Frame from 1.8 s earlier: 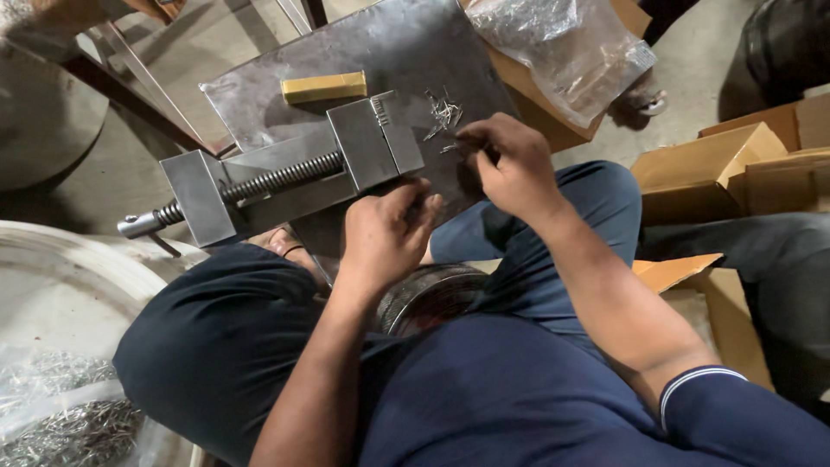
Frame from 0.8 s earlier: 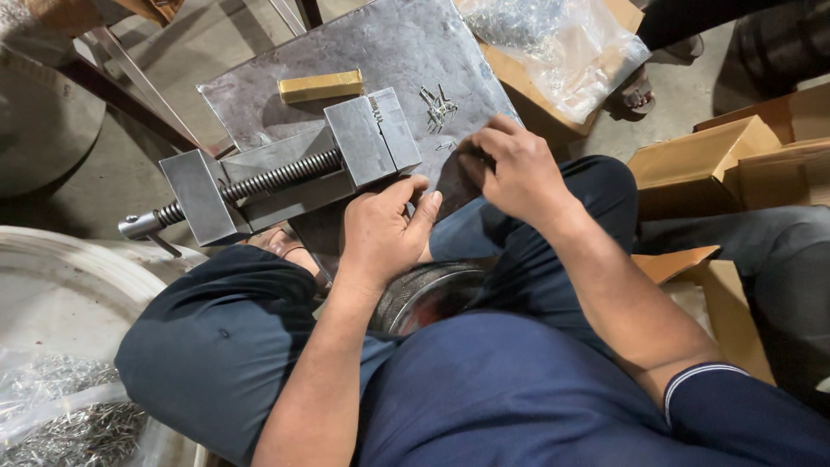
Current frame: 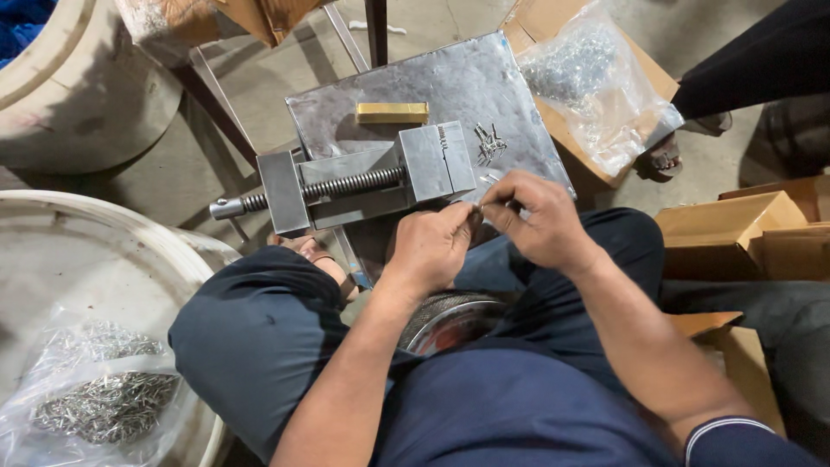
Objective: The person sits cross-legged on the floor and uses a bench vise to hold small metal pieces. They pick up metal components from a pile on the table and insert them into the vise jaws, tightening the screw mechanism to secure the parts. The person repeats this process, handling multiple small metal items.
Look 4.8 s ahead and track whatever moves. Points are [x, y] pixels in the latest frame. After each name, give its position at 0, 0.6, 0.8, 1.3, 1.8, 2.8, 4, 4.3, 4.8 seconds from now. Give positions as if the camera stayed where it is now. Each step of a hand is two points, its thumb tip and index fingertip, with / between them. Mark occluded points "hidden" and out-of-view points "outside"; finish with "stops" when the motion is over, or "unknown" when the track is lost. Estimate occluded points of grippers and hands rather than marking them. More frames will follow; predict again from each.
small metal pin: [476, 205] [448, 140] [446, 140] hidden hidden hidden hidden hidden hidden
right hand: [487, 208]/[491, 198] [458, 138]/[462, 130] [455, 139]/[459, 129] [505, 149]/[504, 140] [497, 192]/[497, 181] [486, 182]/[489, 175] [501, 147]/[499, 138] [511, 178]/[504, 168] [498, 187]/[495, 186]

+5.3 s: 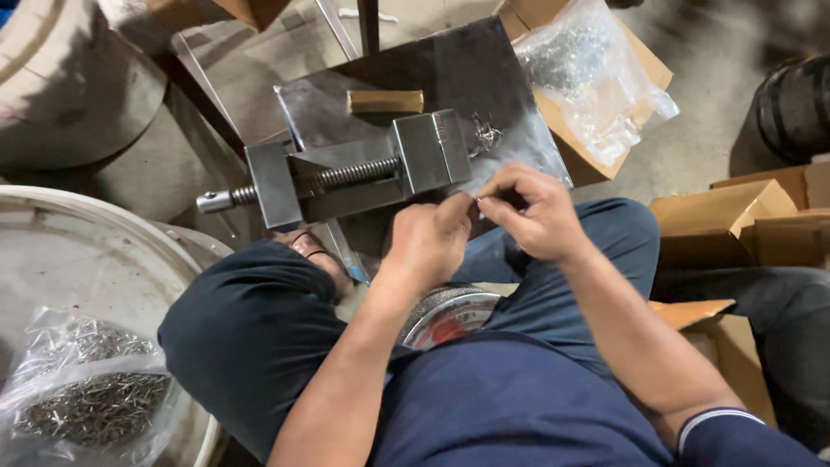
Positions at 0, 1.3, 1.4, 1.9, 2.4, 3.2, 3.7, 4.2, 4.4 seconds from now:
small metal pin: hidden hidden hidden hidden hidden [483, 200] [476, 207] [452, 139] [449, 137]
left hand: [469, 216]/[465, 212] [483, 217]/[476, 202] [482, 216]/[474, 200] [481, 222]/[472, 207] [478, 218]/[469, 202] [486, 212]/[476, 205] [473, 215]/[471, 210] [484, 222]/[474, 205] [482, 223]/[475, 204]
right hand: [485, 204]/[485, 198] [481, 140]/[479, 129] [505, 133]/[504, 125] [482, 156]/[486, 145] [508, 149]/[509, 141] [492, 199]/[495, 194] [489, 214]/[488, 204] [466, 142]/[471, 130] [461, 139]/[467, 129]

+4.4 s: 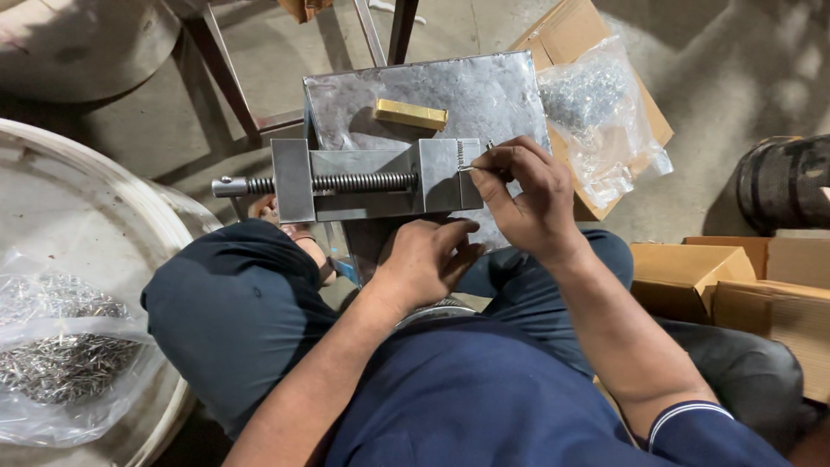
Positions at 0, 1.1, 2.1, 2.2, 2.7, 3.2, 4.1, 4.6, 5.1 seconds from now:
small metal pin: hidden hidden hidden hidden [477, 234] [482, 189] [465, 178] hidden hidden
left hand: [479, 250]/[476, 231] [480, 253]/[476, 233] [479, 252]/[475, 232] [480, 252]/[476, 233] [471, 246]/[463, 247] [480, 250]/[474, 234] stops
right hand: [476, 172]/[484, 163] [469, 171]/[472, 163] [498, 184]/[505, 181] [498, 187]/[506, 183] [489, 231]/[486, 233] [490, 195]/[497, 189] [474, 182]/[482, 175] [513, 169]/[513, 164] [495, 184]/[503, 176]

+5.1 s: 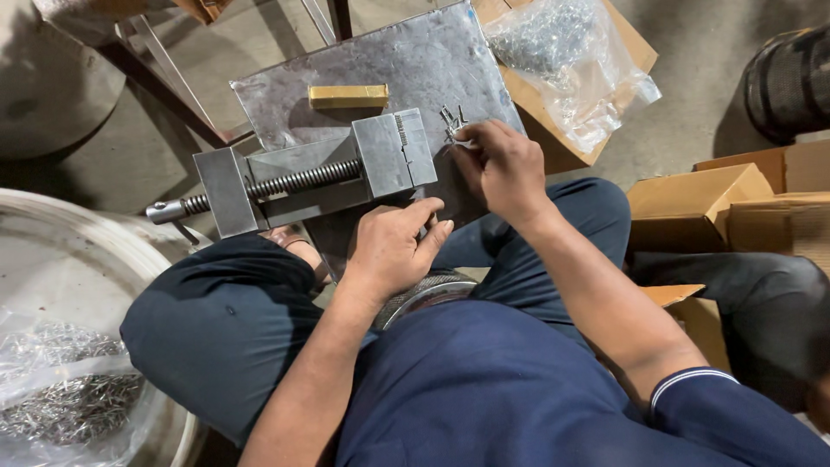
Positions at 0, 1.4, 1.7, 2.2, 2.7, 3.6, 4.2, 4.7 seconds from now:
small metal pin: [459, 143] [410, 142] [411, 142] [406, 142] hidden hidden hidden hidden
left hand: [449, 225]/[443, 206] [448, 219]/[439, 204] [451, 221]/[441, 207] [450, 223]/[440, 210] [450, 224]/[442, 208] [450, 223]/[440, 206] [465, 214]/[444, 207] [452, 208]/[444, 196]
right hand: [457, 149]/[463, 139] [423, 144]/[428, 134] [422, 142]/[427, 132] [418, 144]/[415, 133] [492, 134]/[488, 124] [465, 140]/[466, 136] [461, 179]/[463, 178] [469, 188]/[473, 183]

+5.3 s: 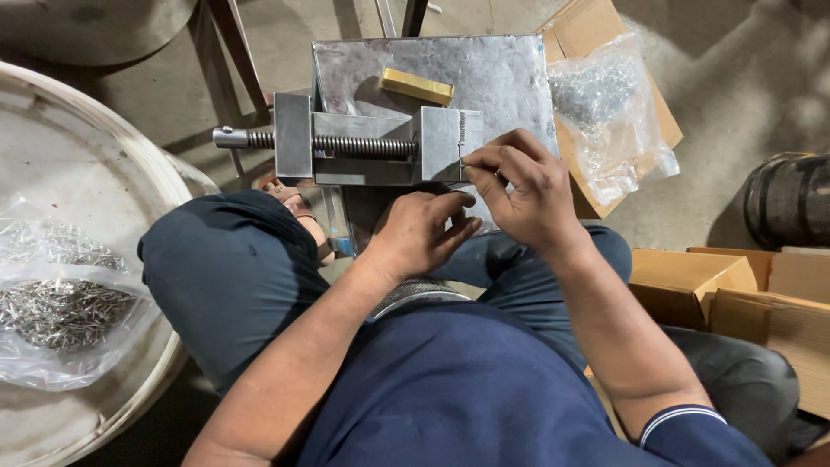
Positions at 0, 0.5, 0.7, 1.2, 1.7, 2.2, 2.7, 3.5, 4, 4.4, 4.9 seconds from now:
small metal pin: hidden hidden hidden [479, 215] [476, 205] [468, 158] [465, 159] hidden hidden hidden hidden
small metal pin: hidden hidden hidden hidden hidden hidden hidden hidden hidden [509, 172] [477, 209]
right hand: [472, 170]/[475, 160] [499, 193]/[502, 184] [478, 187]/[479, 176] [493, 209]/[489, 212] [485, 201]/[491, 199] [481, 154]/[485, 153] [480, 162]/[482, 156] [518, 182]/[520, 164] [517, 174]/[518, 169] [519, 176]/[522, 173] [485, 209]/[487, 206]

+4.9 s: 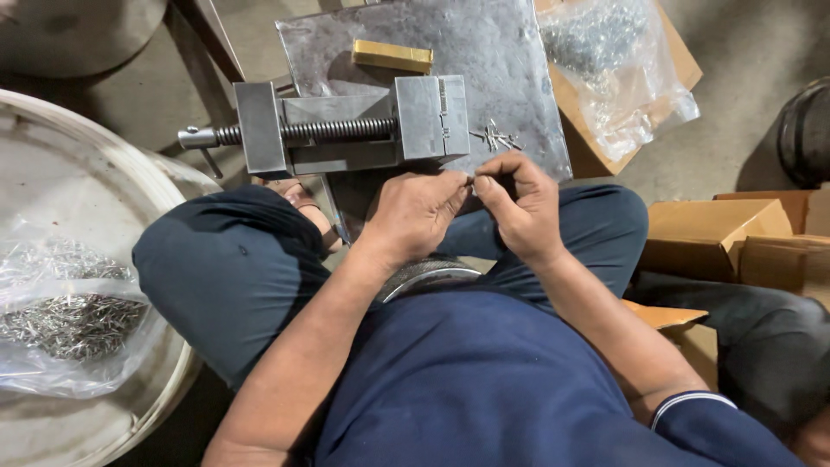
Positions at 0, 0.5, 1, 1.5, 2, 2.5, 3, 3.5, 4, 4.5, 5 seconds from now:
small metal pin: [471, 180] [458, 137] [448, 133] hidden hidden hidden hidden hidden hidden hidden hidden
small metal pin: hidden hidden hidden hidden hidden [497, 146] [470, 184] [454, 139] [452, 137] hidden hidden
right hand: [480, 179]/[482, 175] [476, 138]/[480, 132] [462, 133]/[466, 127] [525, 152]/[521, 141] [494, 149]/[501, 143] [510, 152]/[511, 151] [482, 186]/[483, 179] [468, 140]/[471, 132] [466, 137]/[470, 132] [511, 118]/[509, 109] [487, 143]/[488, 135]

